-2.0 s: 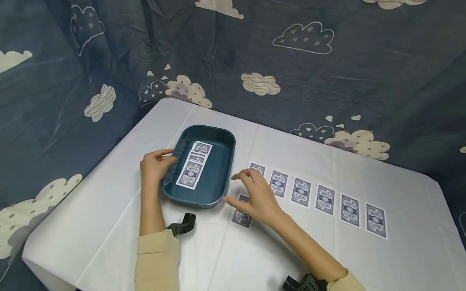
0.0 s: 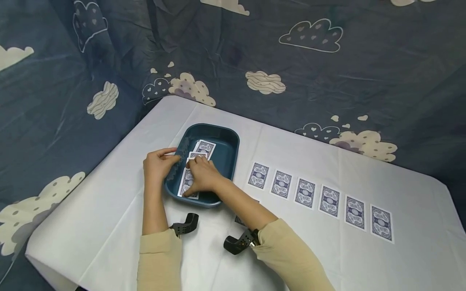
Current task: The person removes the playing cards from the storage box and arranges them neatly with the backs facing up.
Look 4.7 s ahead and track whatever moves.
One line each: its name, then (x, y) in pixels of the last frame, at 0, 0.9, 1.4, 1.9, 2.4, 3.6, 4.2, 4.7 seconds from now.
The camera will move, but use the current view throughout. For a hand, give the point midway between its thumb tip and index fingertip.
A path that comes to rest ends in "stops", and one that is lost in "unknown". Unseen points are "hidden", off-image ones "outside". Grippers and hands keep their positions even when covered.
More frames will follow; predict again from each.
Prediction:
blue-backed playing card: (188, 181) (199, 166) (263, 184) (274, 220) (273, 219) hidden hidden hidden
right hand: (193, 181) (202, 165) (262, 183) (275, 217) (272, 216) (201, 175) stops

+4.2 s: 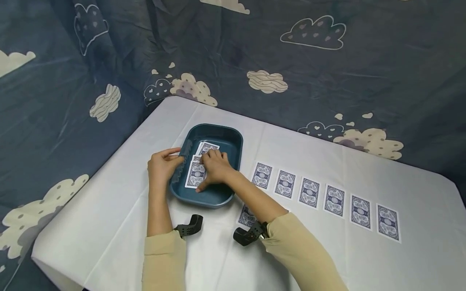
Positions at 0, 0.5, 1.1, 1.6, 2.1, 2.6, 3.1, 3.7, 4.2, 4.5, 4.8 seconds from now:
blue-backed playing card: (197, 175) (196, 174) (196, 175) (196, 176) (196, 176) (196, 165) (262, 164) (306, 227) (304, 231) (304, 226) (304, 226)
right hand: (207, 177) (205, 175) (206, 176) (205, 175) (204, 175) (205, 163) (268, 165) (313, 226) (310, 232) (300, 220) (278, 194)

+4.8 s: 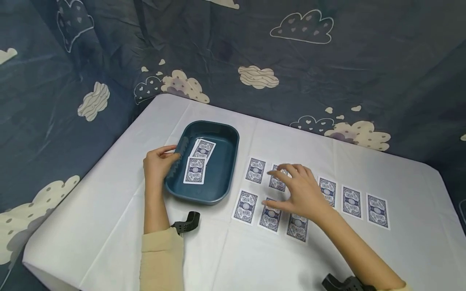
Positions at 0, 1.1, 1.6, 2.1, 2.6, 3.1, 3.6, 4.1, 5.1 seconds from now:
blue-backed playing card: (194, 171) (193, 170) (194, 174) (192, 178) (190, 182) (188, 181) (188, 179) (198, 166) (325, 224)
right hand: (272, 188) (196, 169) (199, 171) (197, 175) (196, 180) (194, 179) (192, 177) (202, 164) (323, 221)

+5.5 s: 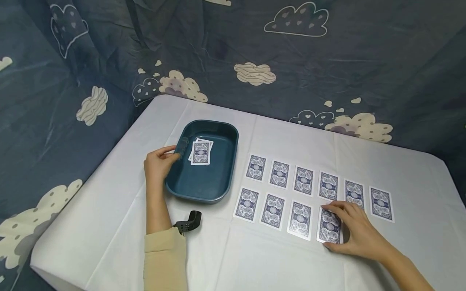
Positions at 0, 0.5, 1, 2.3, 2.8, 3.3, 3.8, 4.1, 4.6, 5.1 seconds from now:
blue-backed playing card: (200, 153) (200, 153) (200, 153) (198, 157) (199, 157) (199, 157) (197, 165) (197, 166) (195, 175) (192, 180)
right hand: (329, 224) (311, 204) (261, 165) (206, 157) (206, 156) (206, 155) (203, 163) (202, 165) (201, 172) (198, 179)

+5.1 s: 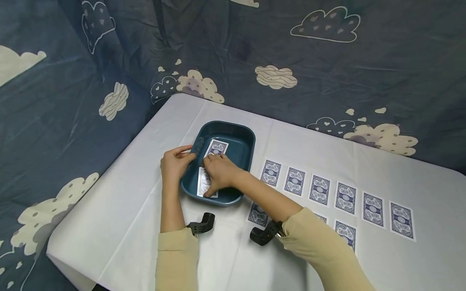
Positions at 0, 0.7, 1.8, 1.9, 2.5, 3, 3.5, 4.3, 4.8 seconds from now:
blue-backed playing card: (207, 182) (206, 182) (334, 188) (353, 200) (381, 256) stops
right hand: (212, 181) (210, 179) (334, 188) (351, 200) (377, 255) (370, 243) (312, 189) (214, 155) (219, 153)

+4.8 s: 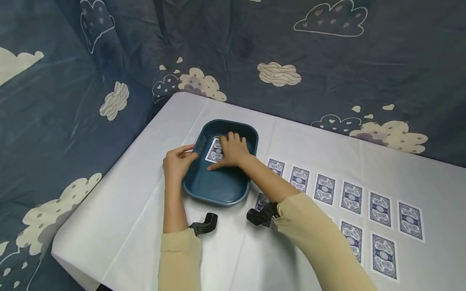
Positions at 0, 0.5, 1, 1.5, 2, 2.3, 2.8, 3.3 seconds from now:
blue-backed playing card: (216, 150) (215, 156) (214, 160) (220, 152) (311, 163) (406, 202) (423, 264) (424, 263)
right hand: (222, 153) (222, 156) (221, 159) (226, 152) (317, 164) (406, 204) (423, 265) (423, 263)

